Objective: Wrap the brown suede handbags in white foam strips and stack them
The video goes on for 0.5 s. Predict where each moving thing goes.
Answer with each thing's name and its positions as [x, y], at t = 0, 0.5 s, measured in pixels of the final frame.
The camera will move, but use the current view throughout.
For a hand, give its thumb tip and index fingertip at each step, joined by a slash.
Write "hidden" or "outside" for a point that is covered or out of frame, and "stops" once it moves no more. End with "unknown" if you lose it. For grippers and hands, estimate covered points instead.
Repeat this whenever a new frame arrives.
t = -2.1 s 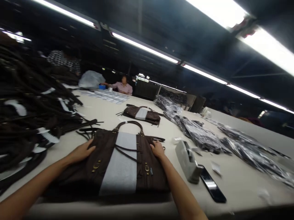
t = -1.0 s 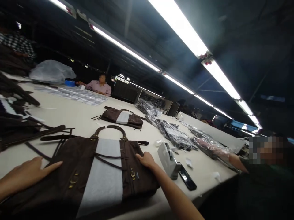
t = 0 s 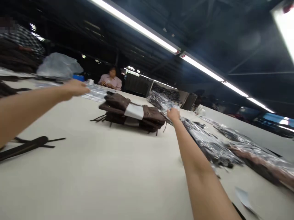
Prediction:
right hand: [169, 107]/[169, 112] [142, 148]/[142, 145]

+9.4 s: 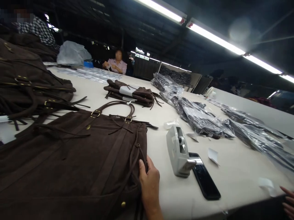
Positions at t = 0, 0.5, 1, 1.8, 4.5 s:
brown suede handbag with tassels and gold buckles: hidden [80, 169] [82, 163] [86, 164] [79, 178]

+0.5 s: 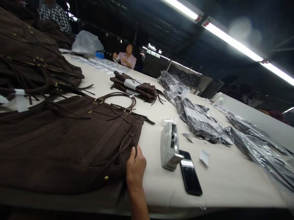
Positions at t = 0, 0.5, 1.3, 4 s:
brown suede handbag with tassels and gold buckles: [76, 144] [79, 139] [82, 141] [75, 151]
right hand: [125, 157]/[130, 141] [141, 147]/[135, 148] [139, 149]/[135, 152] [137, 153]/[138, 156]

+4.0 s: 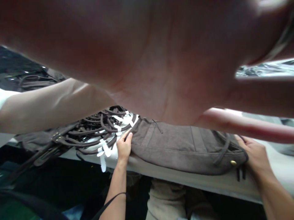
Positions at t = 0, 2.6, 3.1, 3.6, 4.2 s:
brown suede handbag with tassels and gold buckles: [177, 141] [171, 136] [171, 138] [169, 137] [177, 136]
left hand: [132, 133]/[132, 130] [130, 134]/[128, 134] [131, 133]/[130, 133] [131, 134]/[130, 133] [136, 132]/[133, 129]

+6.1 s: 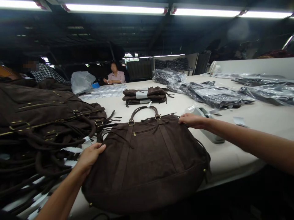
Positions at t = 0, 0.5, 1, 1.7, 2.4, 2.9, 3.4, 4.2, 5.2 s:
brown suede handbag with tassels and gold buckles: [147, 159] [148, 155] [151, 153] [152, 152] [153, 153] [155, 149] [151, 139] [149, 133] [147, 136]
left hand: [107, 146]/[104, 149] [113, 153]/[111, 157] [103, 159]/[105, 148] [122, 146]/[117, 138] [129, 208]/[126, 180] [124, 186]/[123, 175] [130, 150]/[128, 147] [136, 146]/[135, 148] [122, 174]/[133, 156]
right hand: [178, 124]/[180, 124] [175, 131]/[175, 130] [179, 125]/[175, 118] [171, 125]/[171, 119] [197, 179]/[190, 159] [193, 159]/[199, 147] [179, 140]/[183, 142] [175, 138]/[173, 138] [183, 150]/[171, 141]

